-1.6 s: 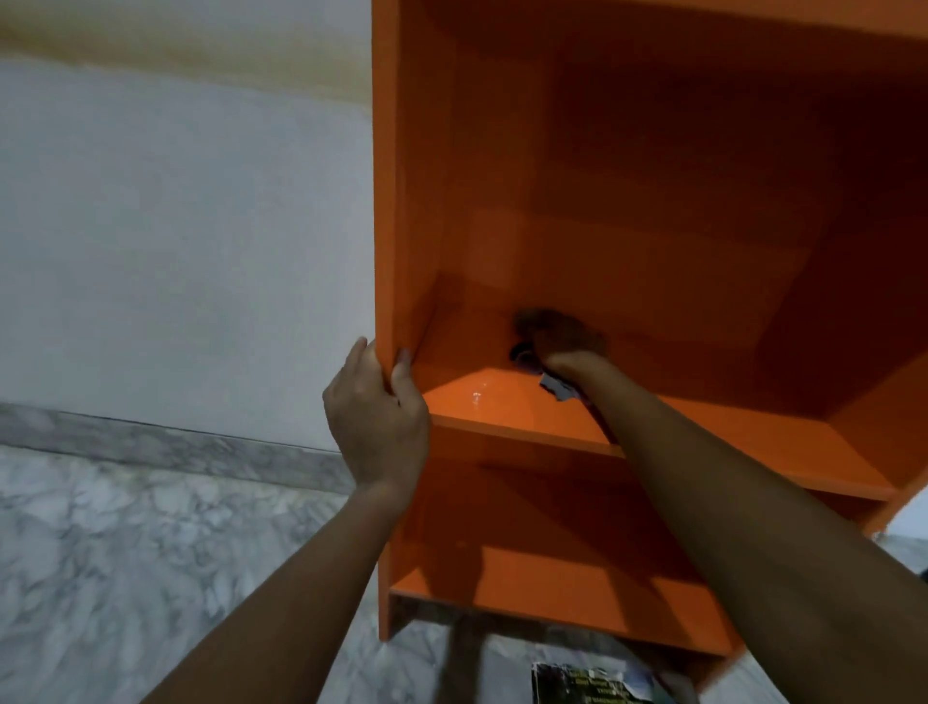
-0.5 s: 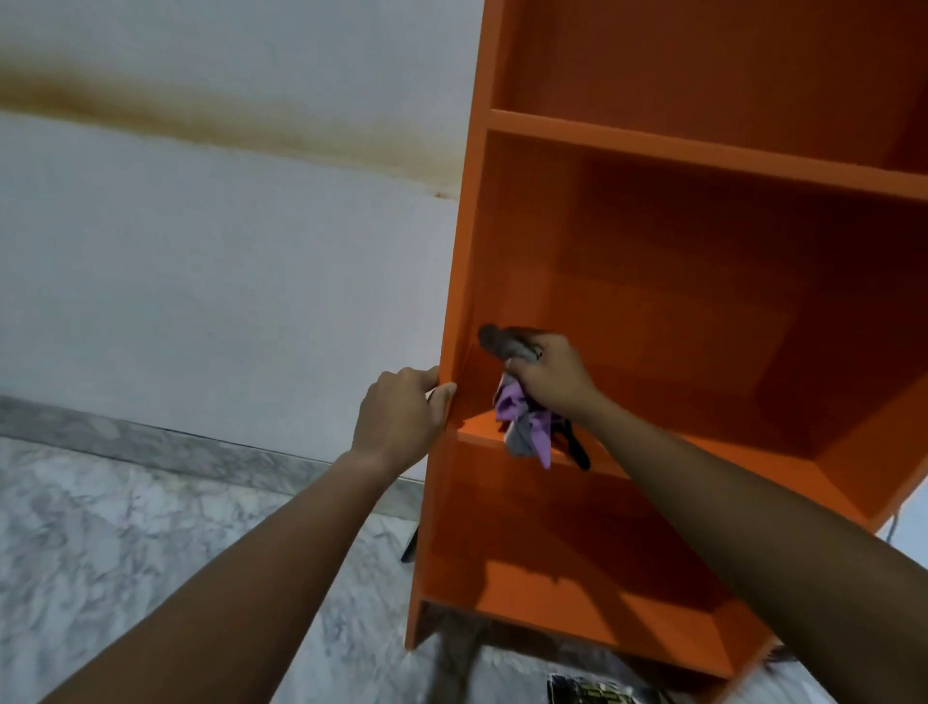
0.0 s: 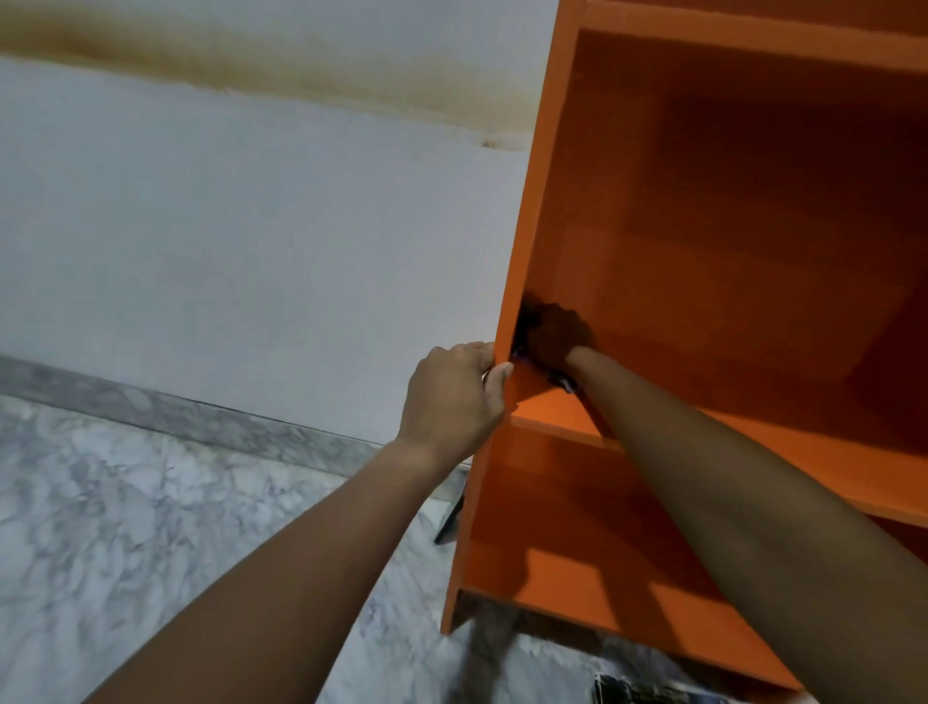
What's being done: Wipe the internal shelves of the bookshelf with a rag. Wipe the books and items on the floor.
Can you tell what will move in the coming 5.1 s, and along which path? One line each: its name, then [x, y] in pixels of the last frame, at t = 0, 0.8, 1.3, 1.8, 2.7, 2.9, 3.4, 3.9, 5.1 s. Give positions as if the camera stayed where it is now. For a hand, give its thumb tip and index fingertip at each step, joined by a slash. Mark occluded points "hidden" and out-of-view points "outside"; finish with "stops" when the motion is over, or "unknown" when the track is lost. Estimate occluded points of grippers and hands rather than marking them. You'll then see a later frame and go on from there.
gray and purple rag: [534, 345] [647, 468] outside [776, 630] [569, 510] [502, 490] [480, 583] [491, 588] outside
left hand: [507, 357]/[504, 378] [579, 502]/[555, 405] [754, 596]/[752, 477] [721, 628]/[691, 604] [586, 606]/[572, 593] [530, 605]/[523, 597] [453, 578]/[441, 543] [496, 603]/[485, 566] outside
right hand: [515, 330]/[523, 329] [670, 507]/[646, 442] outside [808, 594]/[802, 595] [563, 501]/[555, 481] [497, 500]/[500, 467] [488, 590]/[484, 580] [514, 634]/[495, 609] outside

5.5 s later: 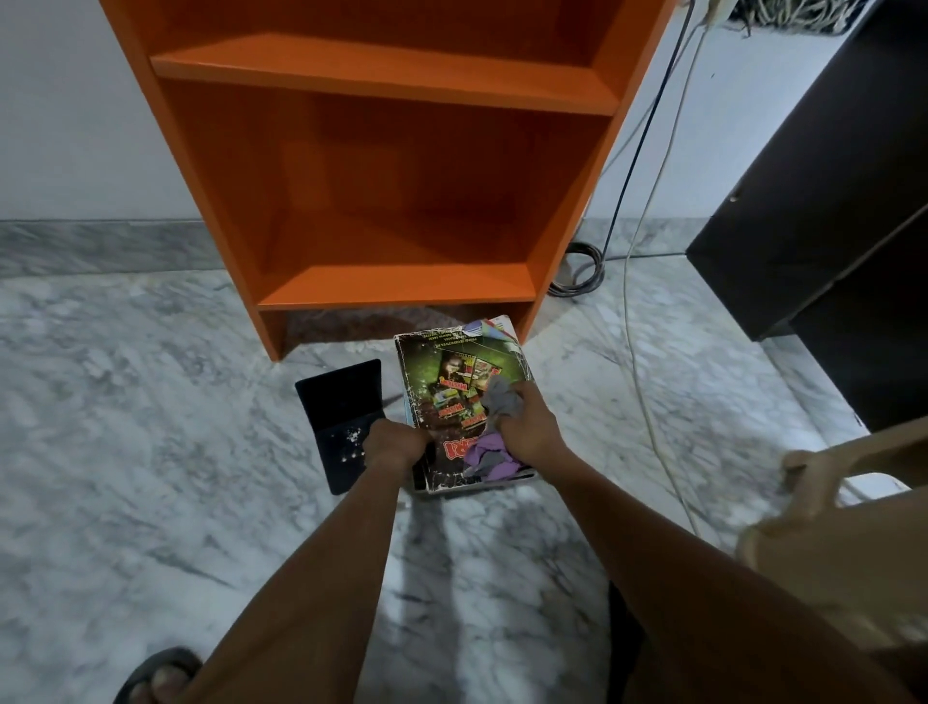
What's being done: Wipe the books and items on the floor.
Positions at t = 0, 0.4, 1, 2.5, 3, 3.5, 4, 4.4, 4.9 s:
gray and purple rag: [494, 435] [471, 434] [492, 375] [541, 421] [410, 392] [493, 273] [507, 417] [485, 329] [473, 284]
worn Misteri magazine: [464, 404] [472, 402] [447, 424] [436, 319] [357, 289] [444, 409] [361, 299] [397, 295] [407, 279]
left hand: [441, 437]/[414, 452] [444, 430]/[454, 395] [449, 460]/[472, 379] [371, 359]/[387, 298] [373, 282]/[398, 300] [416, 304]/[456, 315] [295, 199]/[336, 210] [423, 259]/[406, 293] [404, 260]/[441, 285]
right hand: [501, 416]/[507, 396] [476, 434]/[463, 405] [475, 363]/[464, 365] [509, 366]/[496, 349] [399, 424]/[386, 363] [487, 260]/[461, 273] [477, 374]/[468, 383] [455, 342]/[455, 328] [447, 257]/[445, 245]

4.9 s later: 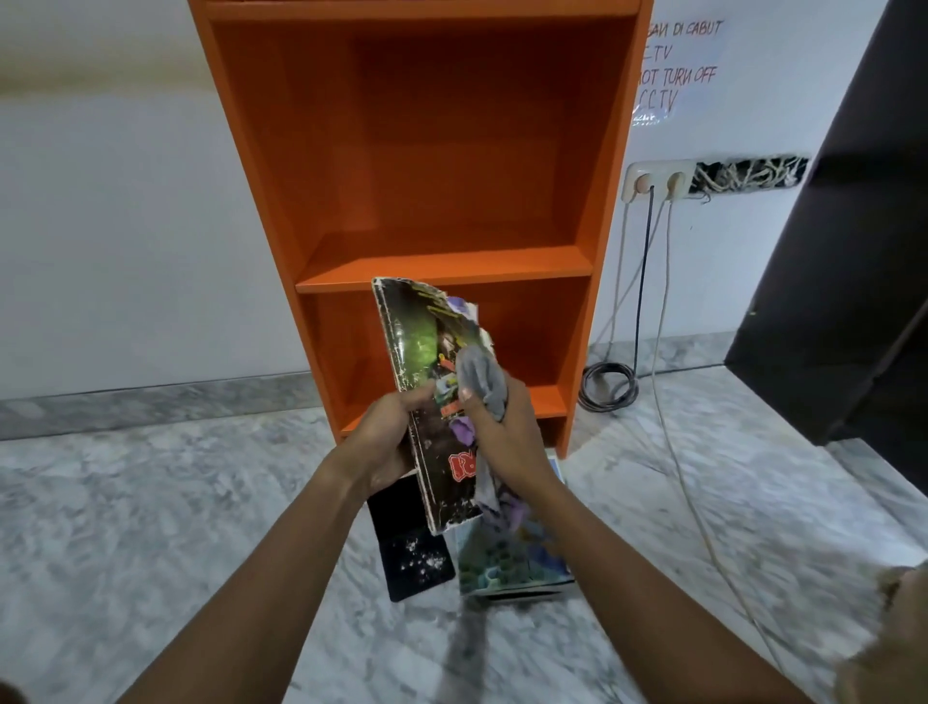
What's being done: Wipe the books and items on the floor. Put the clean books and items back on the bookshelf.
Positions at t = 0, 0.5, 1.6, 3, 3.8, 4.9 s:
gray and purple rag: [480, 399] [512, 380] [405, 237] [411, 291] [534, 529] [490, 489]
worn Misteri magazine: [438, 399] [414, 349] [321, 176] [385, 244] stops
left hand: [431, 386]/[458, 402] [382, 324]/[395, 340] [318, 198]/[323, 179] [335, 280]/[314, 264] [489, 554]/[480, 561] [465, 580]/[472, 552]
right hand: [457, 383]/[463, 375] [467, 353]/[471, 354] [393, 213]/[403, 198] [403, 246]/[410, 254] [529, 538]/[521, 508] [485, 507]/[479, 482]

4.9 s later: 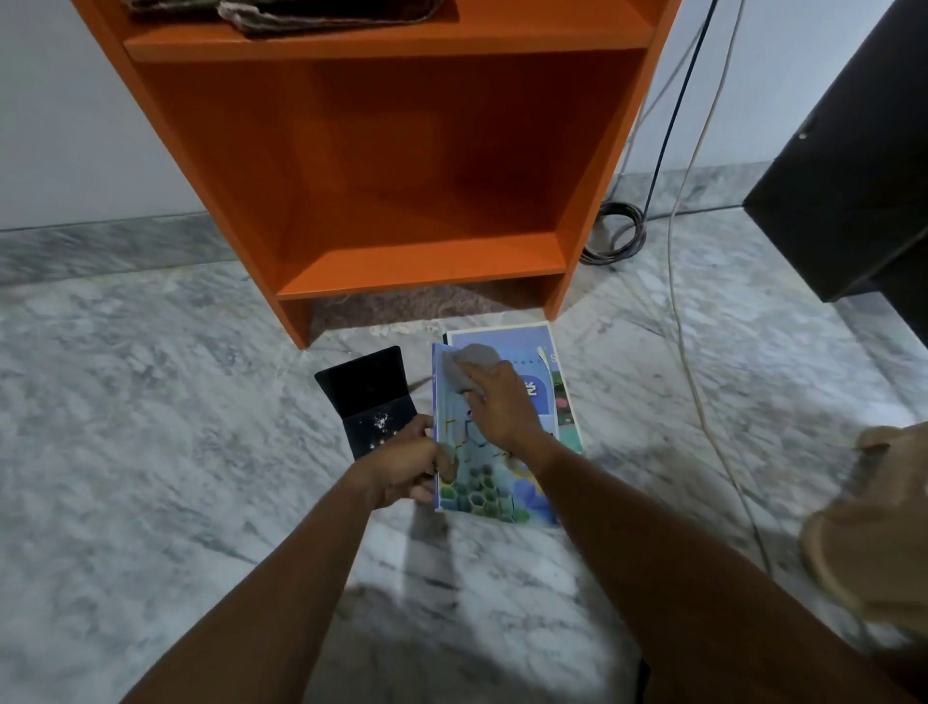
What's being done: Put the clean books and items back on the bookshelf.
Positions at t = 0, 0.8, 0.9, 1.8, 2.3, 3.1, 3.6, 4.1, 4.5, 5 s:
gray and purple rag: [473, 369] [539, 369] [560, 348] [554, 444] [428, 320] [526, 379] [529, 328] [509, 316] [519, 413] [508, 460]
blue math textbook: [493, 433] [475, 368] [474, 352] [468, 278] [350, 271] [414, 350] [466, 278] [454, 329] [409, 383] [377, 339]
left hand: [446, 476]/[453, 442] [450, 357]/[444, 306] [438, 334]/[432, 279] [379, 272]/[372, 205] [384, 229]/[410, 251] [350, 234]/[393, 230] [440, 239]/[370, 238] [421, 267]/[446, 257] [378, 319]/[397, 310] [367, 280]/[379, 274]
right hand: [468, 390]/[459, 360] [542, 369]/[530, 358] [563, 352]/[562, 334] [584, 276]/[523, 284] [408, 383]/[399, 319] [492, 309]/[477, 299] [498, 315]/[492, 290] [501, 297]/[506, 276] [521, 379]/[526, 358] [402, 388]/[405, 312]

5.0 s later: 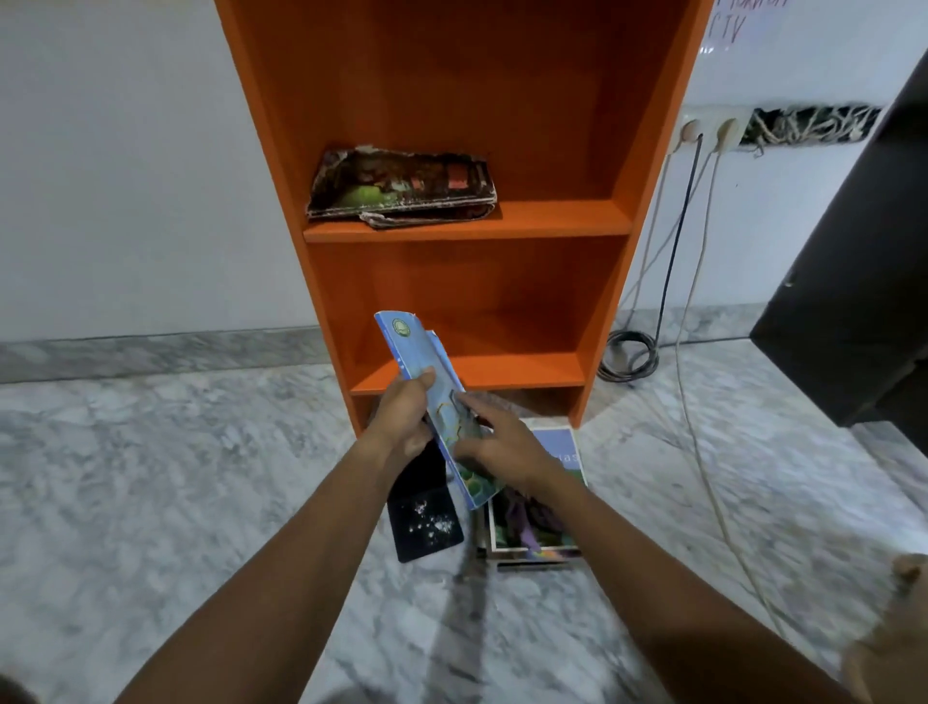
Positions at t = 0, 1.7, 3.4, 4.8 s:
worn Misteri magazine: [403, 187] [398, 160] [260, 48] [270, 88]
blue math textbook: [438, 406] [511, 94] [300, 65] [308, 88]
left hand: [430, 371]/[437, 368] [432, 155]/[422, 161] [295, 136]/[290, 149] [436, 362]/[433, 372]
right hand: [449, 449]/[454, 396] [550, 84]/[538, 65] [325, 198]/[320, 172] [476, 377]/[479, 355]

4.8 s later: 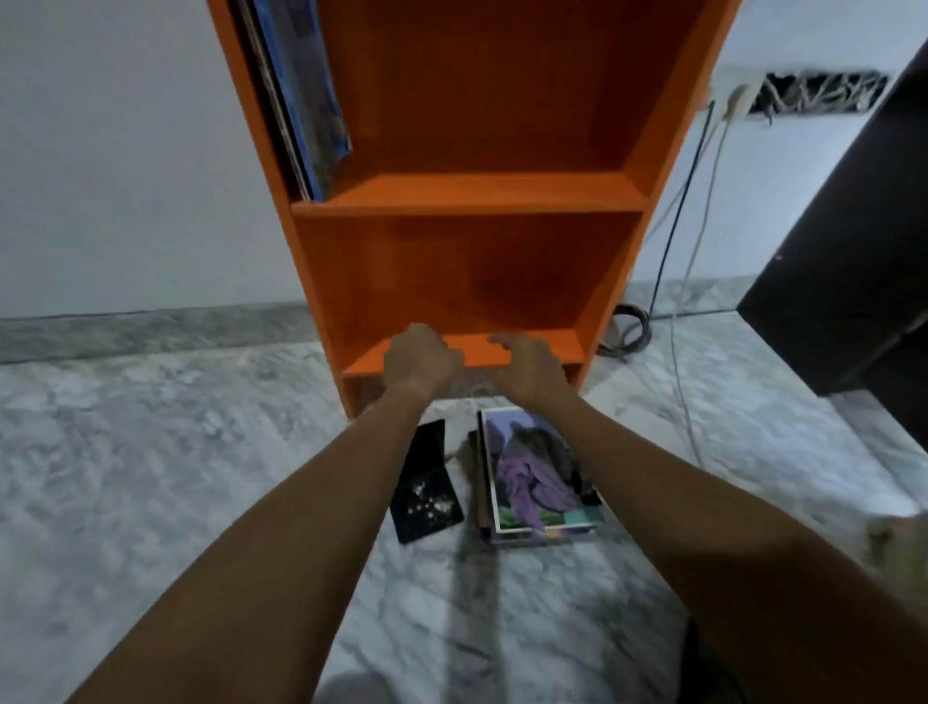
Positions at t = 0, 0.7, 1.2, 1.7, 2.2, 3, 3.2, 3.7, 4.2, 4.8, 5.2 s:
gray and purple rag: [536, 470] [561, 475] [546, 439] [622, 419] [605, 295] [589, 326] [539, 350] [596, 278] [614, 420] [565, 336] [621, 321]
kolam hias garden pond book: [536, 467] [540, 473] [548, 451] [559, 424] [570, 431] [485, 290] [504, 308] [508, 348] [477, 340] [485, 243] [492, 270]
left hand: [448, 358]/[448, 370] [530, 505]/[505, 513] [516, 475]/[530, 441] [521, 429]/[548, 398] [536, 410]/[563, 369] [538, 269]/[496, 275] [469, 271]/[525, 304] [457, 266]/[508, 274] [427, 250]/[458, 280] [484, 280]/[493, 287] [481, 245]/[497, 248]
right hand: [488, 372]/[489, 347] [563, 502]/[560, 465] [530, 453]/[520, 412] [610, 402]/[605, 396] [573, 287]/[569, 263] [534, 360]/[537, 368] [495, 395]/[497, 390] [552, 262]/[536, 278] [538, 368]/[529, 354] [524, 362]/[513, 371] [560, 285]/[548, 305]

